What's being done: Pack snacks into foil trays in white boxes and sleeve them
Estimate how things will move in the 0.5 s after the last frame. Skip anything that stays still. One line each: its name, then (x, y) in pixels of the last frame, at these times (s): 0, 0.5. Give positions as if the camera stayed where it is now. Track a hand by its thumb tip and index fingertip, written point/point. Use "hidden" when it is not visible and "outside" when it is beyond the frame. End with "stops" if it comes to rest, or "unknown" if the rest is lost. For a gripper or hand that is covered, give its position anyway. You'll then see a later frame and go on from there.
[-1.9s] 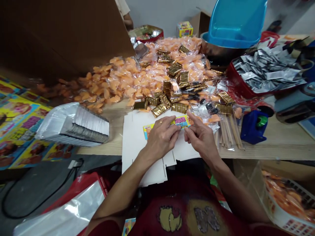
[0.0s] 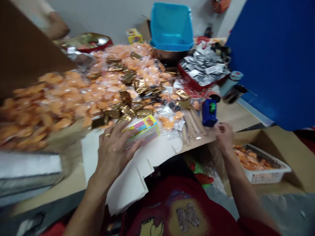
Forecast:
left hand: (140, 139)/(137, 131) (118, 152)/(121, 149)
right hand: (214, 125)/(217, 129) (124, 153)/(124, 133)

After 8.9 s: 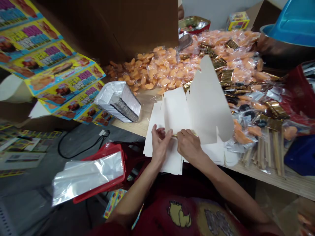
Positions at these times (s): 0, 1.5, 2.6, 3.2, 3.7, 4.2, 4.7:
white folding box with yellow flaps: (190, 118) (186, 114) (187, 120) (188, 121) (188, 128) (186, 122) (190, 121)
right hand: (180, 138)/(176, 140) (197, 133)/(205, 143) (206, 131)/(204, 123) (175, 147)/(172, 145) (208, 135)/(210, 113) unknown

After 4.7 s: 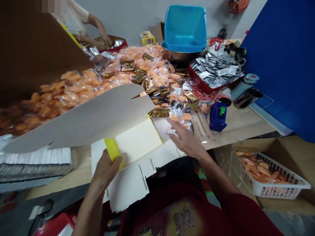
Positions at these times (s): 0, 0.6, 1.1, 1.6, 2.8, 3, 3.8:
white folding box with yellow flaps: (133, 139) (141, 139) stops
clear packet of wooden sticks: hidden hidden hidden (187, 109) (147, 141) (145, 138) (145, 138)
left hand: (121, 155)/(117, 155) (122, 147)/(117, 140) (145, 149)/(149, 143) (186, 150)/(183, 139) unknown
right hand: (171, 134)/(167, 117) (206, 126)/(208, 124) (215, 119)/(214, 114) (200, 119)/(191, 112) (155, 137)/(155, 139) (177, 120)/(175, 125) (193, 101)/(190, 95)

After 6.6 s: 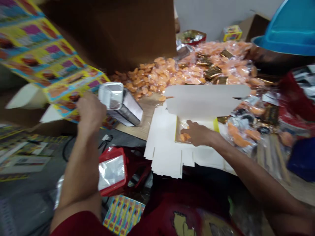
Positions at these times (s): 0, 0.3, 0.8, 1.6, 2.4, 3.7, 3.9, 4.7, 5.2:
orange snack in clear wrapper: (185, 136) (189, 137) (207, 125) (199, 129) (194, 127) (183, 127) stops
small foil tray: (111, 96) (113, 95) (193, 125) (192, 126) (191, 126) (185, 126) stops
small black item in clear wrapper: hidden hidden hidden hidden (248, 106) (200, 131) stops
small silver sachet: hidden hidden hidden hidden hidden hidden hidden (270, 95) (220, 123)
left hand: (101, 103)/(101, 99) (95, 104)/(99, 98) (185, 132)/(187, 132) (192, 140)/(197, 136) (192, 143)/(197, 138) (189, 142)/(195, 131) (190, 144)/(191, 136) (191, 148)/(193, 137) (186, 144)/(192, 139)
right hand: (194, 140)/(185, 138) (198, 135)/(191, 135) (210, 131)/(203, 123) (282, 116)/(286, 108) (256, 106)/(250, 108) (257, 105)/(252, 103) unknown

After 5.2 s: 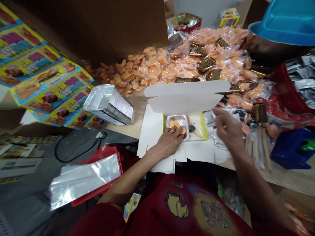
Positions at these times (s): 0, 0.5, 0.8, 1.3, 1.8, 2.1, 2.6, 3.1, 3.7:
small silver sachet: (210, 118) (194, 119) (193, 120) (193, 120) (193, 120) (193, 120) hidden hidden hidden
gold foil packet: (212, 114) (212, 114) (212, 114) (212, 114) (218, 108) (219, 121) (192, 123) (195, 123) (195, 123)
left hand: (177, 141)/(183, 135) (177, 147)/(178, 137) (164, 142)/(164, 135) (171, 140)/(171, 130) (175, 141)/(179, 134) (175, 139)/(176, 135) (174, 141)/(178, 135) (164, 131)/(165, 124) (176, 133)/(179, 129)
right hand: (220, 119)/(214, 110) (195, 134)/(191, 126) (207, 139)/(206, 129) (213, 136)/(206, 128) (223, 116)/(222, 111) (219, 123)/(223, 109) (193, 137)/(189, 136) (222, 134)/(224, 126) (251, 124)/(248, 123)

